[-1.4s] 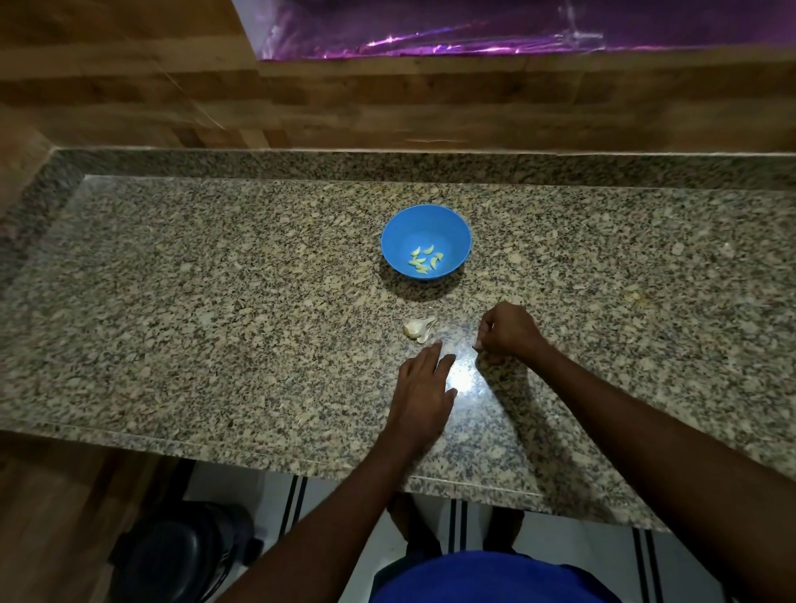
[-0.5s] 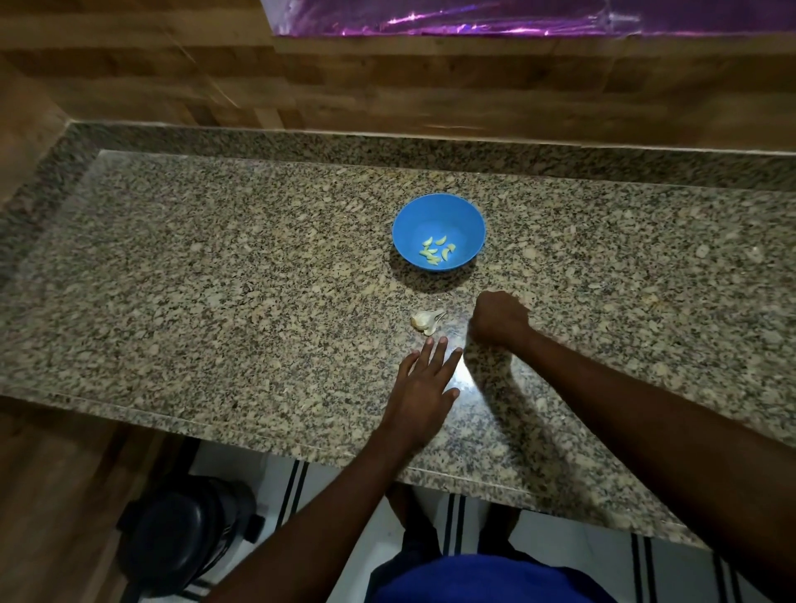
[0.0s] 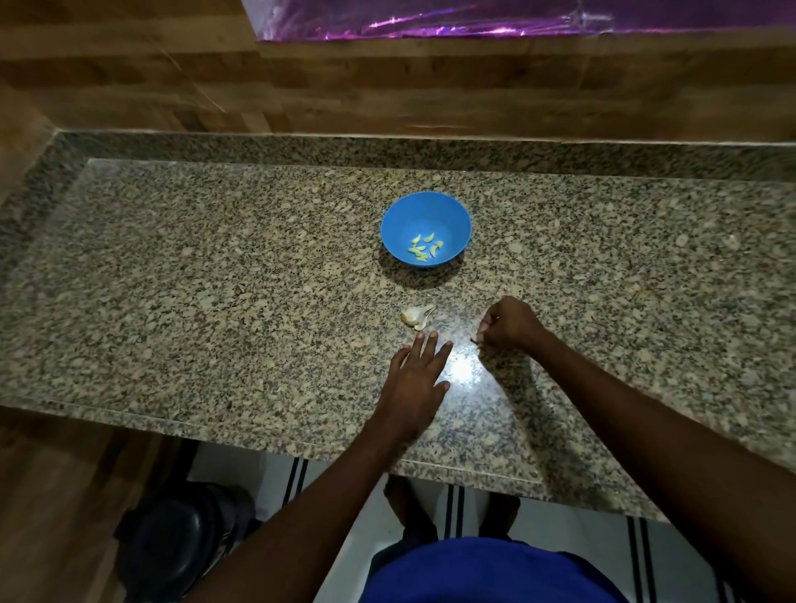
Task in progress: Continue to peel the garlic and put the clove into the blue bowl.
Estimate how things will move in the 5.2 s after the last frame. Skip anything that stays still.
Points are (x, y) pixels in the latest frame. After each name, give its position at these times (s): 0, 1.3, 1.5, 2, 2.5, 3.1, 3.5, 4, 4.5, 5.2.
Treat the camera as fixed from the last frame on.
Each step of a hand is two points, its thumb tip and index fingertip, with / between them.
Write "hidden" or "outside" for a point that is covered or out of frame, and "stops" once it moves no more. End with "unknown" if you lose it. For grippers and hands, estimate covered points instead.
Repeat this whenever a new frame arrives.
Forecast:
garlic clove: (476, 341) (482, 354) (485, 354) (485, 345) (476, 338) (484, 332) (484, 336) (483, 328) stops
left hand: (445, 379)/(446, 340) (457, 357)/(460, 348) (475, 354)/(474, 349) (477, 345)/(478, 344) (470, 335)/(472, 333) (475, 328)/(476, 328) (474, 333)/(478, 332) (478, 335)/(477, 329) (476, 335)/(478, 329) (468, 337)/(472, 334)
right hand: (479, 345)/(485, 340) (491, 356)/(488, 357) (488, 359)/(493, 358) (491, 347)/(493, 353) (481, 339)/(485, 349) (489, 331)/(497, 343) (489, 340)/(481, 344) (489, 332)/(492, 341) (492, 345)/(492, 338) (495, 350)/(499, 338)

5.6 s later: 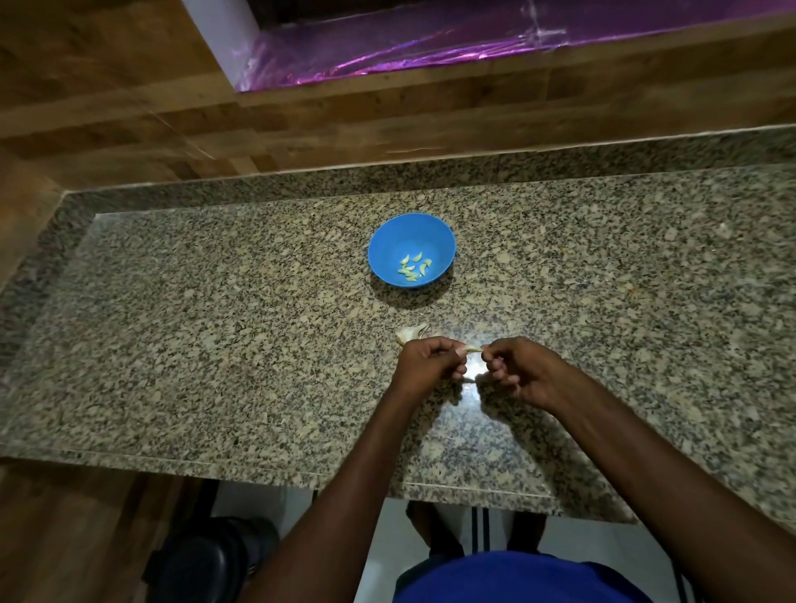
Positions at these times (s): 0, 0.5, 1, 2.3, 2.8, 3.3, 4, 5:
left hand: (461, 354)/(464, 356) (465, 355)/(468, 349) (460, 359)/(462, 349) (462, 354)/(472, 350) (476, 351)/(478, 348) (476, 350)/(483, 347) (478, 348)/(477, 345) (476, 347)/(476, 344)
right hand: (486, 360)/(490, 359) (483, 348)/(482, 367) (476, 360)/(479, 374) (486, 364)/(490, 373) (482, 358)/(483, 367) (483, 358)/(480, 369) (485, 349)/(487, 352) (488, 345)/(487, 359)

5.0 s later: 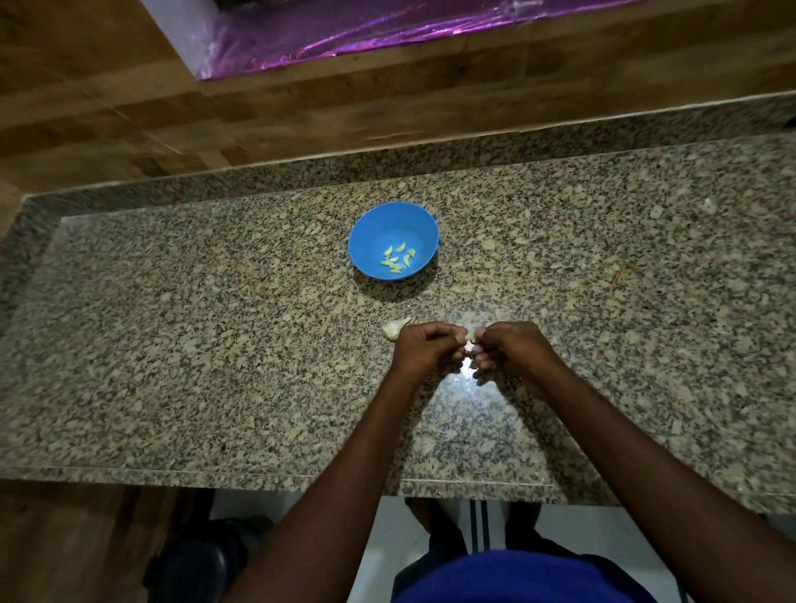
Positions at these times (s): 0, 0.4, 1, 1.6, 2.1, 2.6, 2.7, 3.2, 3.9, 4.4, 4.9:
garlic clove: (470, 336) (471, 338) (471, 340) (470, 339) (473, 343) (473, 342) (475, 340) (473, 333) (470, 317) stops
left hand: (463, 339)/(464, 336) (460, 339)/(465, 332) (464, 336)/(464, 332) (466, 338)/(472, 331) (470, 348)/(468, 341) (465, 352)/(467, 335) (464, 350)/(465, 329) (465, 331)/(467, 336) (453, 331)/(456, 327) (458, 368)/(466, 350) (453, 385)/(465, 349)
right hand: (476, 336)/(476, 350) (474, 338)/(479, 358) (484, 346)/(480, 358) (481, 350)/(479, 359) (479, 344)/(480, 350) (478, 338)/(483, 346) (482, 339)/(484, 346) (477, 338)/(474, 344) (479, 322)/(482, 328) (502, 344)/(506, 356) (498, 349)/(494, 354)

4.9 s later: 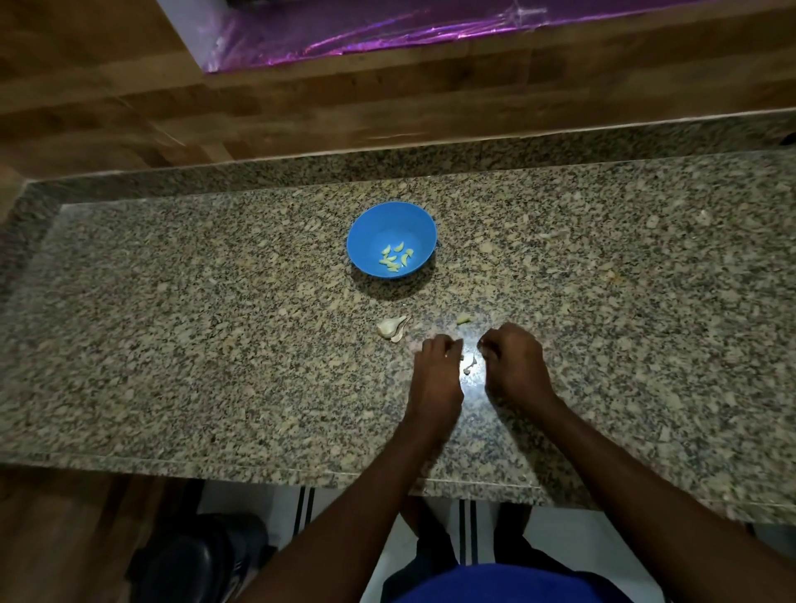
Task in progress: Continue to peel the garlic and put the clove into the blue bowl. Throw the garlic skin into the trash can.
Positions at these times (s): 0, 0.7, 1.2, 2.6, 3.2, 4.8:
garlic skin pieces: (470, 364) (462, 376) hidden (370, 417) outside (163, 570)
left hand: (446, 385)/(459, 350) (452, 375)/(454, 379) (422, 364)/(430, 337) (355, 425)/(354, 418) outside (156, 570)/(163, 568)
right hand: (492, 351)/(487, 356) (473, 369)/(476, 376) (451, 379)/(456, 375) (381, 414)/(385, 413) outside (157, 565)/(170, 562)

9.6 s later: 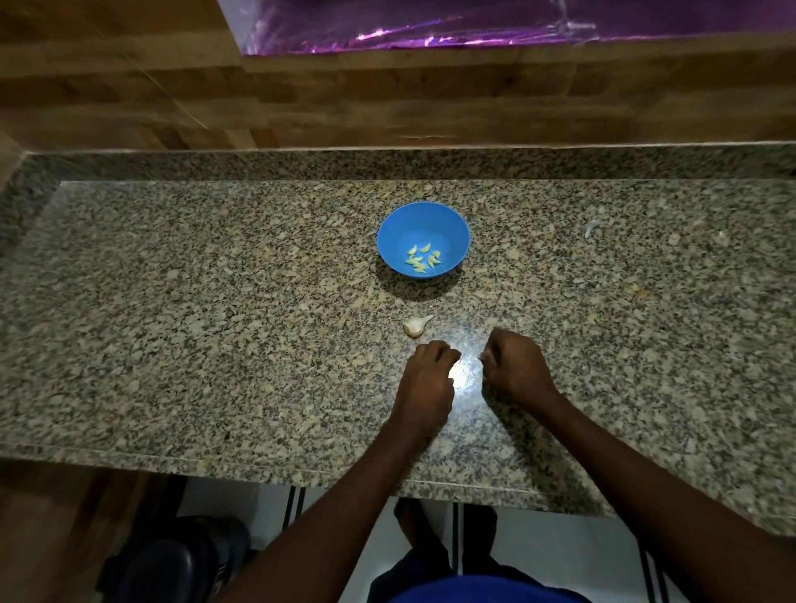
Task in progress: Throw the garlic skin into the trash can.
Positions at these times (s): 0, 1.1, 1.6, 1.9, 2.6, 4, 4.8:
garlic clove: (483, 358) (466, 369) (479, 363) (485, 360) hidden (488, 357) (488, 364)
left hand: (444, 382)/(456, 356) (464, 359)/(468, 360) (476, 357)/(478, 359) (479, 359)/(481, 363) (449, 376)/(451, 347) (483, 354)/(485, 355) (486, 359)/(484, 360)
right hand: (483, 353)/(494, 359) (494, 368)/(485, 371) (499, 359)/(496, 362) (493, 363)/(495, 362) (484, 353)/(493, 361) (494, 353)/(497, 357) (494, 361)/(493, 371)

